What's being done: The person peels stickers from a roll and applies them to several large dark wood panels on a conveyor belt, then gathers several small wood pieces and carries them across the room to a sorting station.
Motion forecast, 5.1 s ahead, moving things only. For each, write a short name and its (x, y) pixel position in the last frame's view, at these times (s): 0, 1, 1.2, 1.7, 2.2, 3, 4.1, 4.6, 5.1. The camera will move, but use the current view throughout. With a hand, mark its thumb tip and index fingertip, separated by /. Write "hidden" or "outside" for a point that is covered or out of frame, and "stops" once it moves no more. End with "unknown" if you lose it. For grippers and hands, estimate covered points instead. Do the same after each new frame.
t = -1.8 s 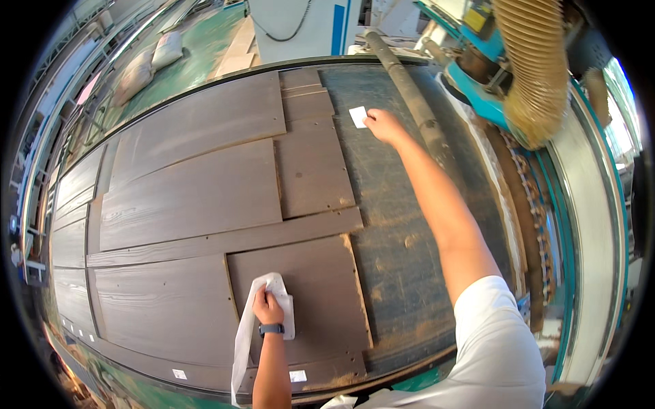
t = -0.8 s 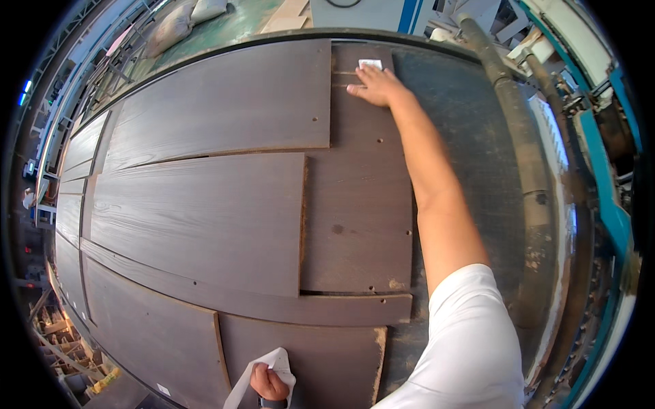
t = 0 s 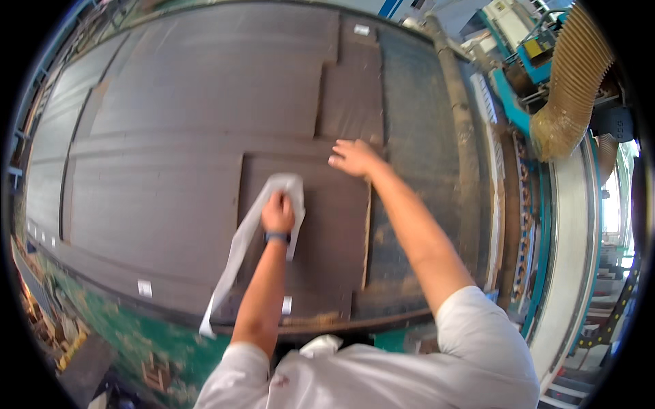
white label roll with backing strip: (291, 204) (282, 224) (288, 224) (287, 217) (312, 226) (299, 217) (256, 290) (229, 321) (168, 356)
white printed sticker: hidden (344, 81) (372, 46) (366, 50) stops
white printed sticker: hidden hidden hidden hidden (308, 177) (362, 91) stops
left hand: (285, 196)/(284, 192) (273, 214)/(274, 211) (277, 218)/(279, 214) (277, 202)/(278, 206) (302, 199)/(300, 194) (287, 192)/(288, 201) (244, 273)/(245, 261) (218, 308)/(216, 290) (163, 340)/(164, 325)
right hand: (330, 156)/(334, 141) (342, 81)/(340, 86) (370, 50)/(371, 52) (331, 122)/(335, 103) (320, 174)/(312, 153) (355, 91)/(361, 85) (321, 215)/(317, 223) (260, 284)/(260, 277) (169, 327)/(168, 322)

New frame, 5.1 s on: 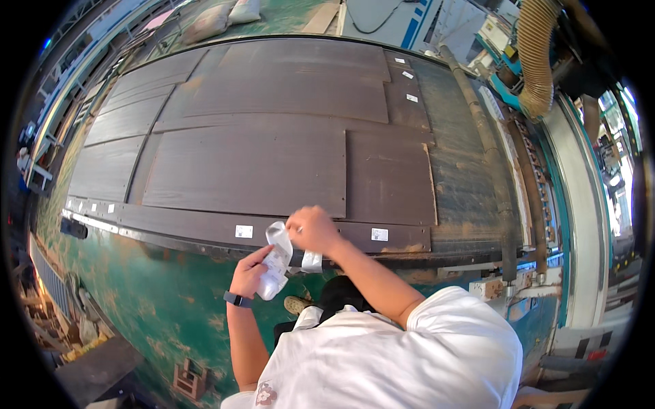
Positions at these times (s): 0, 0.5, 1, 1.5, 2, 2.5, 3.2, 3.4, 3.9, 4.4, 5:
white label roll with backing strip: (271, 279) (272, 235) (266, 187) (268, 180) (272, 175) (261, 179) (263, 184) (271, 171) (289, 163) (299, 181) (295, 182)
white printed sticker: hidden hidden (309, 61) (363, 59) (358, 66) stops
white printed sticker: hidden hidden hidden hidden hidden (260, 149) (339, 98) (348, 97) stops
white printed sticker: hidden hidden hidden hidden hidden hidden hidden hidden (298, 123) (389, 120) (404, 134)
left hand: (267, 266)/(272, 249) (267, 218)/(271, 213) (253, 180)/(253, 177) (256, 175)/(258, 169) (261, 168)/(261, 163) (254, 162)/(253, 157) (258, 166)/(259, 161) (265, 153)/(260, 149) (287, 151)/(286, 149) (301, 167)/(305, 165) (296, 168)/(300, 167)
right hand: (295, 230)/(293, 227) (276, 211)/(281, 210) (304, 67)/(302, 70) (365, 63)/(367, 66) (288, 114)/(298, 104) (265, 149)/(263, 136) (342, 96)/(344, 100) (333, 103)/(342, 99) (303, 130)/(302, 120) (388, 126)/(383, 126) (386, 144)/(396, 136)

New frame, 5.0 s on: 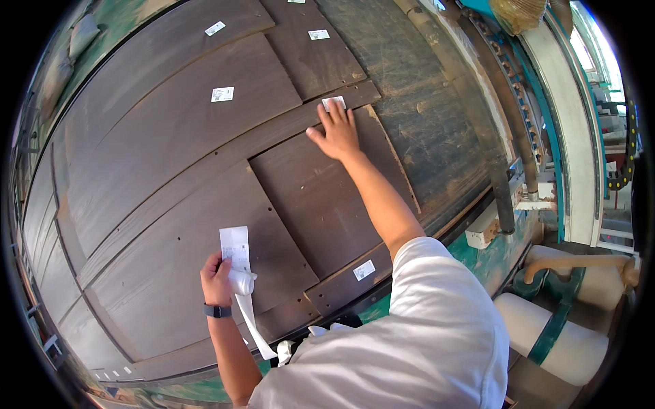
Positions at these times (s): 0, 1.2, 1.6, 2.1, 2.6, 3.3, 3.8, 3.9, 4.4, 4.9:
white label roll with backing strip: (241, 279) (261, 333) (267, 319) (268, 329) (229, 378) (212, 406) (181, 407) (174, 408) (126, 387) (101, 374)
white printed sticker: hidden (246, 312) (351, 174) (348, 181) (348, 181) (348, 181) (348, 181) (348, 181) hidden hidden
white printed sticker: hidden hidden hidden (247, 290) (208, 292) (226, 274) stops
white printed sticker: hidden hidden hidden hidden hidden (191, 390) (148, 387) (118, 359) (112, 337) (114, 339)
left hand: (228, 260)/(230, 252) (248, 311)/(249, 301) (250, 296)/(253, 291) (252, 306)/(251, 299) (214, 371)/(212, 366) (196, 401)/(189, 394) (170, 403)/(166, 398) (164, 404)/(162, 401) (119, 383)/(117, 379) (97, 364)/(97, 363)
right hand: (313, 131)/(322, 107) (261, 306)/(258, 295) (334, 192)/(342, 173) (255, 277)/(247, 263) (213, 276)/(205, 276) (187, 394)/(178, 386) (144, 387)/(145, 383) (117, 361)/(119, 360) (120, 358)/(113, 346) (86, 358)/(83, 354)

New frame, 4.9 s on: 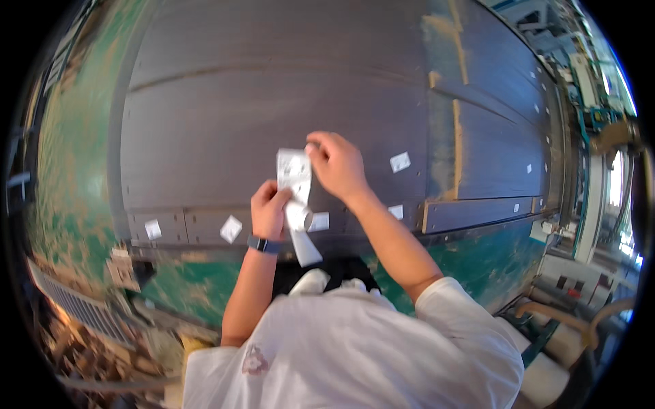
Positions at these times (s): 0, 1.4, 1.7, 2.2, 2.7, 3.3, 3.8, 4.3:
white label roll with backing strip: (298, 214) (288, 170) (294, 159) (279, 163) (285, 143) (284, 137) (367, 282) (360, 396)
white printed sticker: (294, 164) (392, 52) stops
white printed sticker: hidden (276, 134) (282, 134) outside outside outside stops
left hand: (289, 190)/(290, 188) (275, 159)/(276, 151) (279, 149)/(283, 144) (268, 148)/(267, 146) (279, 137)/(278, 135) (271, 129)/(269, 127) (371, 265)/(377, 257) (385, 393)/(381, 392)
right hand: (309, 155)/(308, 143) (287, 125)/(278, 114) (292, 130)/(293, 128) outside outside (334, 84)/(338, 70) (371, 302)/(376, 285) (360, 399)/(368, 392)

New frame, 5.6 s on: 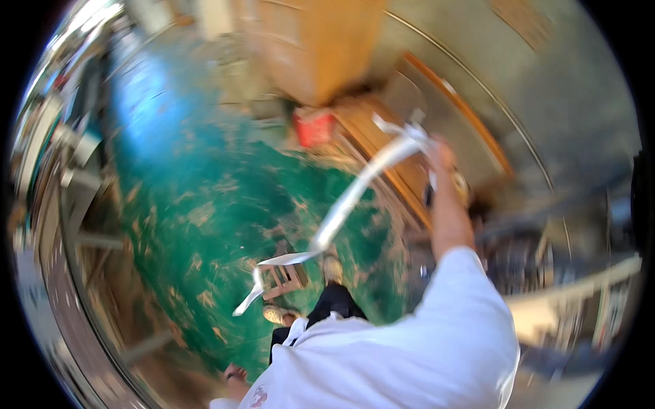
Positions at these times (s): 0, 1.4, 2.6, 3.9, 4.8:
small dark drilled wood piece: (137, 397) (137, 397) (138, 404) (147, 404) outside
left hand: (236, 354)/(231, 351) outside outside outside outside
right hand: (433, 150)/(436, 146) (219, 351)/(218, 345) (151, 403)/(147, 398) (129, 393)/(129, 386) outside

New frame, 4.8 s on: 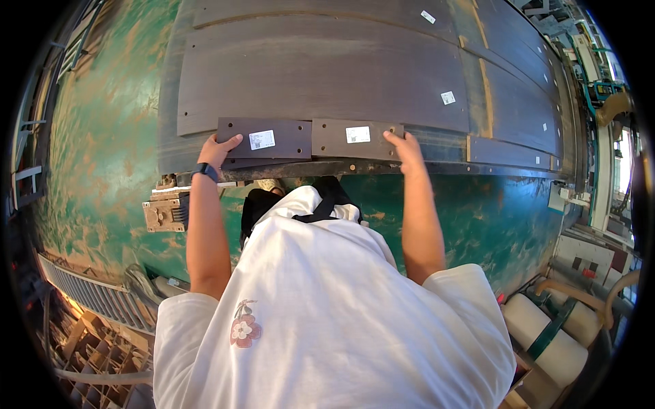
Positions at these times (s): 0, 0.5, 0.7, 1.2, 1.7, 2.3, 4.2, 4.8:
small dark drilled wood piece: (251, 163) (254, 133) (244, 121) (370, 52) hidden hidden hidden hidden
small dark drilled wood piece: (264, 139) (336, 132) (308, 123) (371, 86) (425, 120) (480, 165) hidden hidden
small dark drilled wood piece: (357, 138) (344, 122) (313, 112) (358, 116) (469, 164) (528, 200) (570, 189) hidden
long dark drilled wood slat: hidden hidden hidden hidden hidden (588, 217) (601, 194) (596, 178)
left hand: (243, 137)/(232, 134) (224, 128)/(241, 128) (225, 108)/(252, 110) (224, 72)/(284, 57) (409, 137)/(440, 143) (493, 173)/(500, 174) (567, 190)/(570, 178) (568, 167)/(560, 158)
right hand: (386, 137)/(397, 131) (391, 122)/(388, 112) (361, 110)/(360, 98) (405, 160)/(421, 134) (403, 222)/(410, 225) (492, 222)/(517, 225) (570, 186)/(566, 180) (569, 169)/(565, 167)

